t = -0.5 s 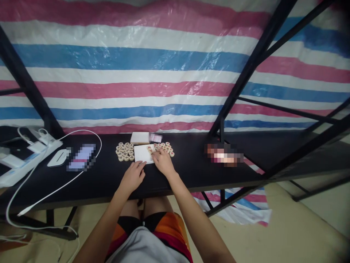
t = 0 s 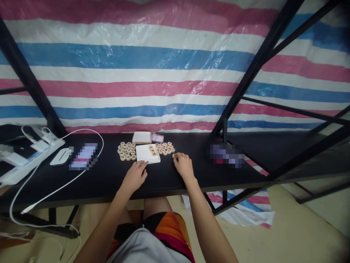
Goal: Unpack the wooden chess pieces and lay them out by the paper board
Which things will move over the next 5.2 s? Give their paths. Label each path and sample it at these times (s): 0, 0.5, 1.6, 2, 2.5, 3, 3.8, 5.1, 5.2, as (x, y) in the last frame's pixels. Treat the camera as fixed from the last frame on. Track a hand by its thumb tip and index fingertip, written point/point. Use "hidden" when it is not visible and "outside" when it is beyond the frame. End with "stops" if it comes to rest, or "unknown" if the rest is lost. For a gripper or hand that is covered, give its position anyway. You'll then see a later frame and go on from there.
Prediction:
round wooden chess piece: (174, 156) (155, 158) stops
round wooden chess piece: hidden hidden (166, 153) (165, 155) (149, 157) stops
round wooden chess piece: hidden hidden hidden hidden hidden hidden (165, 153) (150, 154) (149, 155)
right hand: (175, 157)/(175, 157) (155, 159)/(154, 159) (167, 158)/(167, 154) (165, 158)/(165, 157) (151, 159)/(149, 157) (158, 155)/(156, 155) (164, 156)/(161, 154) (149, 154)/(148, 152) (148, 155)/(148, 155)

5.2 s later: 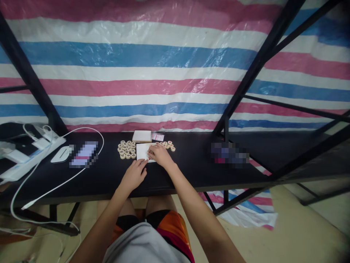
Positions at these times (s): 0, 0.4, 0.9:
round wooden chess piece: hidden (165, 145) (174, 152)
right hand: (149, 153)/(149, 153) (165, 148)/(162, 144) (176, 154)/(173, 152)

